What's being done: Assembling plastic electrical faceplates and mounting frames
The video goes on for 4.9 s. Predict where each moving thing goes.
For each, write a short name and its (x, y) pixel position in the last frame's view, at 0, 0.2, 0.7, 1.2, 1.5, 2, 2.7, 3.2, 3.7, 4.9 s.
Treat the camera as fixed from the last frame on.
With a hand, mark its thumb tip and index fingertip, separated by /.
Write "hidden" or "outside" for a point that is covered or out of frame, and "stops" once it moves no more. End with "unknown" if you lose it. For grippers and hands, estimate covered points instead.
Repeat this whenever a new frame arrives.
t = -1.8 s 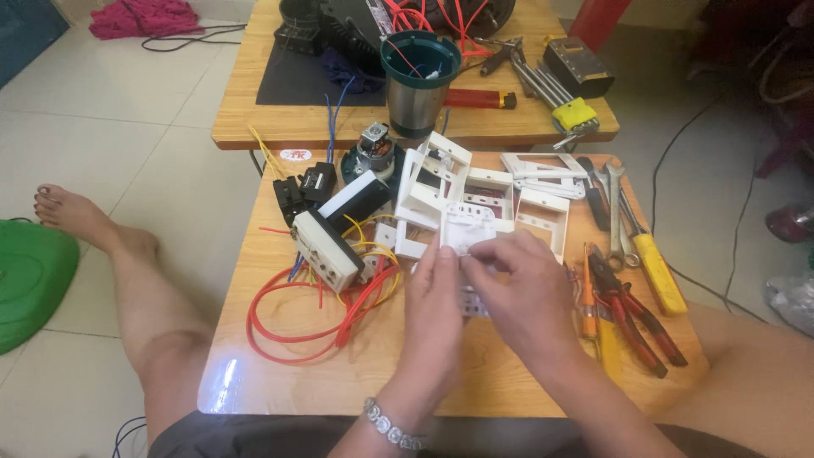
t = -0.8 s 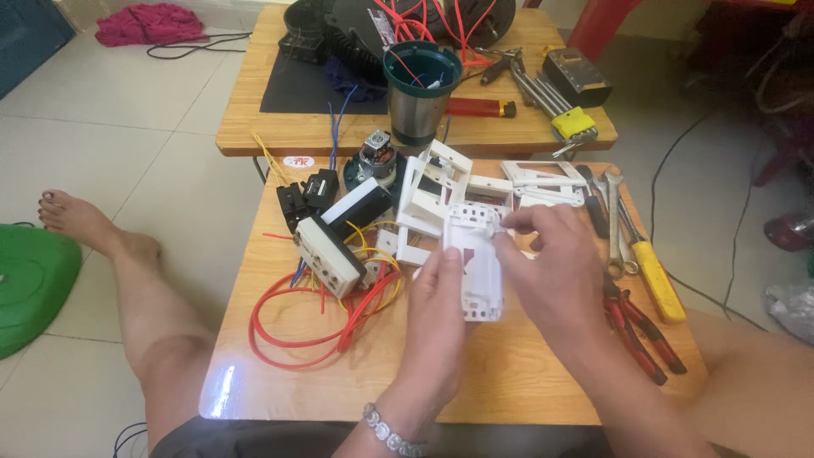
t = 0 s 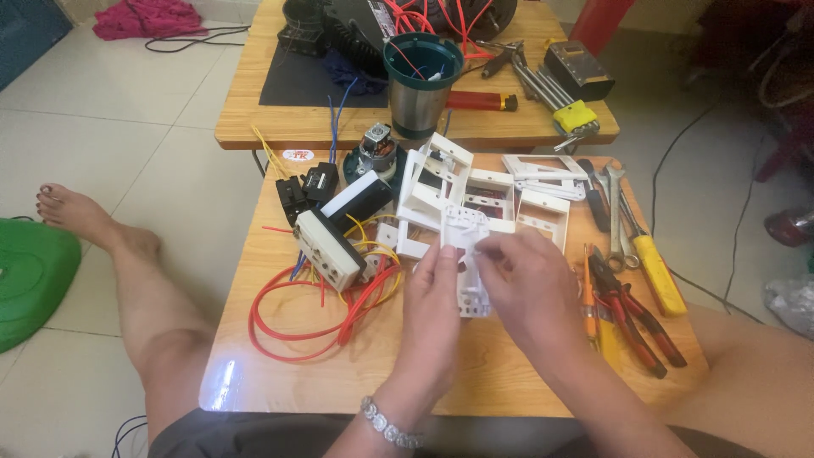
white plastic faceplate: (467, 260) (464, 263) (506, 302) (515, 306) (517, 309) (513, 303) (505, 309) (498, 319) (505, 320) (513, 296)
small white wad of tissue: (472, 244) (488, 258) (521, 285) (502, 335) hidden hidden hidden hidden hidden hidden
left hand: (446, 252)/(467, 247) (447, 249)/(443, 240) (492, 280)/(490, 263) (498, 294)/(499, 269) (500, 298)/(505, 272) (496, 295)/(500, 269) (479, 281)/(499, 271) (469, 277)/(501, 281) (488, 284)/(503, 294) (495, 292)/(504, 287)
right hand: (483, 263)/(481, 252) (480, 293)/(472, 285) (524, 301)/(527, 289) (509, 343)/(505, 331) (527, 323)/(526, 310) (508, 332)/(504, 320) (492, 322)/(491, 312) (504, 304)/(504, 293) (505, 298)/(503, 291) (489, 322)/(491, 331)

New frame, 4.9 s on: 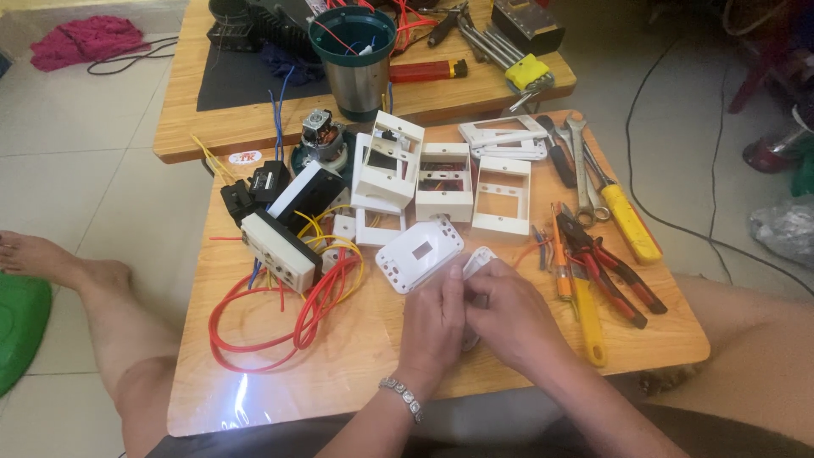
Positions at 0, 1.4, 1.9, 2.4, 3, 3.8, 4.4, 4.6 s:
white plastic faceplate: (477, 274) (470, 274) (472, 288) (471, 292) (476, 296) (473, 296) (470, 292) (472, 289)
small white wad of tissue: hidden hidden hidden (466, 328) (471, 318) (478, 306) hidden hidden
left hand: (456, 272)/(469, 265) (446, 260)/(461, 294) (446, 259)/(458, 257) (450, 262)/(456, 250) (456, 265)/(460, 254) (452, 265)/(456, 254) stops
right hand: (457, 304)/(462, 313) (467, 308)/(459, 295) (465, 310)/(461, 301) (481, 332)/(477, 323) (483, 318)/(475, 313) (490, 313)/(486, 306) (479, 312)/(476, 303) (468, 320)/(468, 306)

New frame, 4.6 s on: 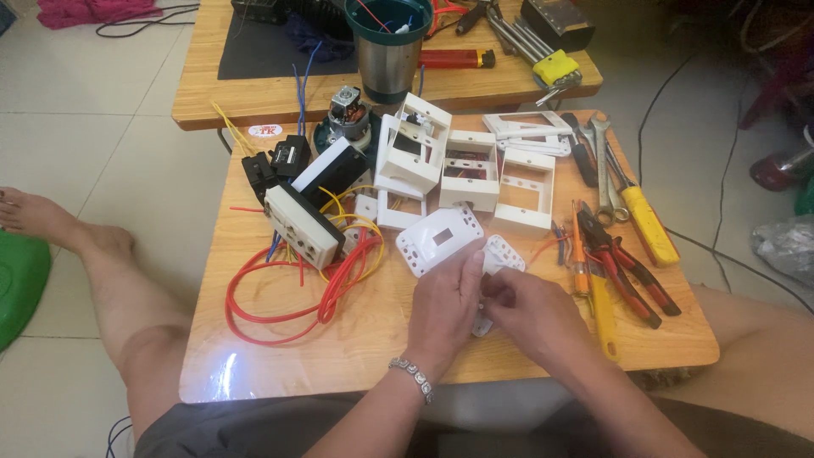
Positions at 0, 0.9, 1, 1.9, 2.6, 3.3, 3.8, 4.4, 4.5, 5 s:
white plastic faceplate: (495, 277) (492, 283) (493, 284) (502, 266) (472, 246) stops
small white wad of tissue: hidden (498, 272) (499, 272) (511, 256) (512, 257) (496, 270) (502, 271) (494, 277) stops
left hand: (476, 249)/(477, 240) (480, 248)/(478, 240) (480, 249)/(477, 239) (495, 267)/(485, 234) (456, 245)/(442, 224) (462, 250)/(445, 228) (461, 253)/(449, 228) (466, 252)/(452, 226) (467, 251)/(454, 223) (463, 252)/(446, 226)
right hand: (485, 308)/(484, 295) (504, 288)/(509, 281) (506, 285)/(511, 279) (512, 267)/(516, 259) (518, 271)/(522, 260) (499, 288)/(499, 274) (509, 282)/(506, 269) (501, 281)/(496, 274) (502, 280)/(498, 275) (507, 284)/(510, 274)

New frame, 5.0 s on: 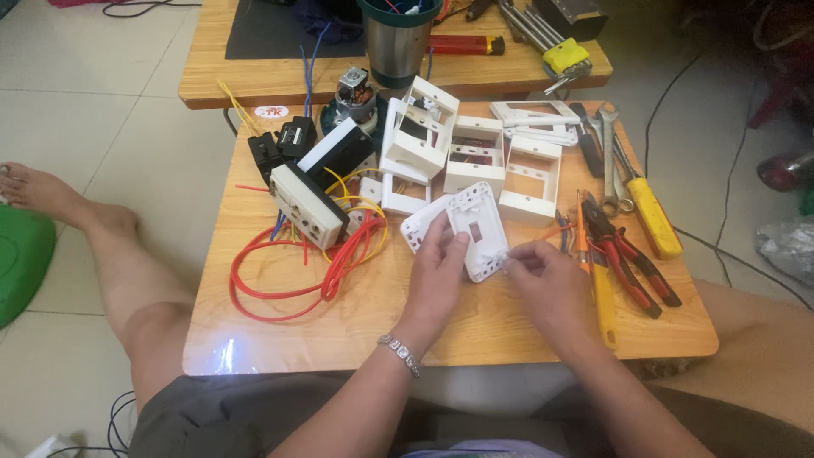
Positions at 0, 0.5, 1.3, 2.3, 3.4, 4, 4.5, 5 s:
small white wad of tissue: (500, 262) (493, 261) (469, 262) (471, 258) hidden (485, 232) (480, 238) (474, 244)
left hand: (468, 235)/(452, 210) (468, 234)/(452, 209) (463, 230)/(457, 208) (461, 233)/(455, 210) (462, 229)/(462, 210) (466, 244)/(465, 221) (502, 254)/(463, 197) (504, 261)/(457, 204)
right hand: (510, 270)/(513, 261) (495, 272)/(504, 264) (476, 269)/(481, 263) (472, 266)/(478, 259) (467, 258)/(472, 250) (488, 245)/(494, 242) (479, 249)/(486, 243) (477, 253)/(481, 245)

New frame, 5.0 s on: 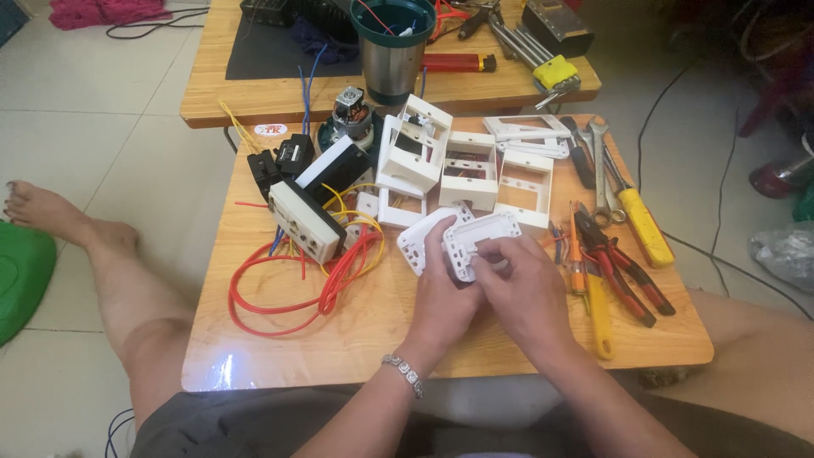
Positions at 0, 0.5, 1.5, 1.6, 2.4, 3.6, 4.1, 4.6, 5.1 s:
white plastic faceplate: (482, 246) (486, 247) (491, 248) (491, 247) (492, 251) (492, 255) (496, 255) (494, 256) (500, 259)
small white wad of tissue: (472, 257) hidden hidden hidden hidden (502, 254) (493, 265) (536, 253) (548, 252)
left hand: (501, 274)/(455, 218) (499, 274)/(459, 219) (497, 278)/(465, 223) (496, 277)/(465, 223) (491, 276)/(467, 226) (498, 288)/(470, 231) (499, 288)/(473, 233) (508, 287)/(473, 231) (505, 295)/(484, 234)
right hand: (475, 266)/(479, 258) (476, 267)/(481, 261) (478, 271)/(482, 262) (478, 271)/(482, 263) (479, 278)/(482, 273) (506, 264)/(508, 260) (499, 278)/(501, 273) (537, 262)/(544, 261) (553, 264)/(556, 253)

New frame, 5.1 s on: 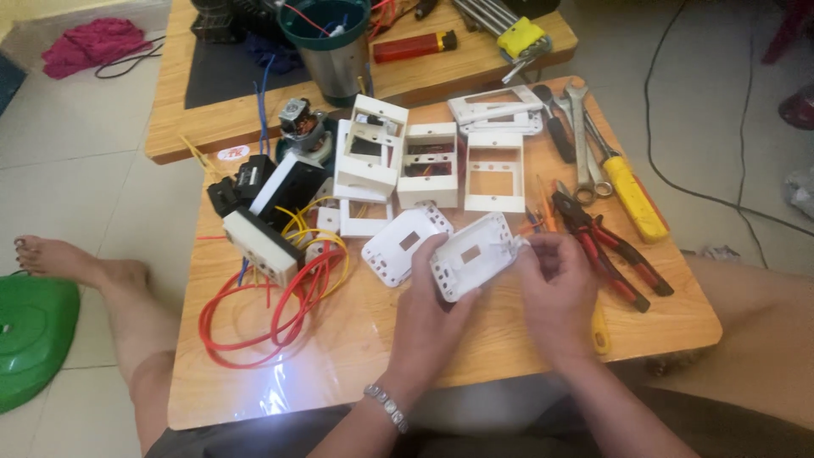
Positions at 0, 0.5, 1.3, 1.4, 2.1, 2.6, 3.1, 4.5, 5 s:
white plastic faceplate: (473, 256) (378, 156) (425, 134) stops
white plastic faceplate: (406, 243) (406, 243) (419, 245) (424, 253) (461, 277) (466, 278) (469, 277) (461, 279) (461, 277)
small white wad of tissue: (519, 243) (510, 239) (505, 244) (507, 244) (475, 260) (476, 253) (495, 251) (455, 247) (460, 243)
left hand: (473, 298)/(443, 237) (408, 178)/(333, 142) (435, 278)/(403, 224) (439, 288)/(403, 231) (473, 314)/(438, 260) (466, 316)/(440, 258) (468, 312)/(441, 259) (475, 317)/(425, 245) (474, 312)/(421, 242)
right hand: (525, 255)/(528, 242) (509, 250)/(514, 245) (506, 253)/(512, 250) (507, 253)/(513, 248) (476, 274)/(479, 262) (479, 259)/(479, 255) (501, 261)/(501, 255) (463, 253)/(468, 251) (467, 249)/(473, 249)

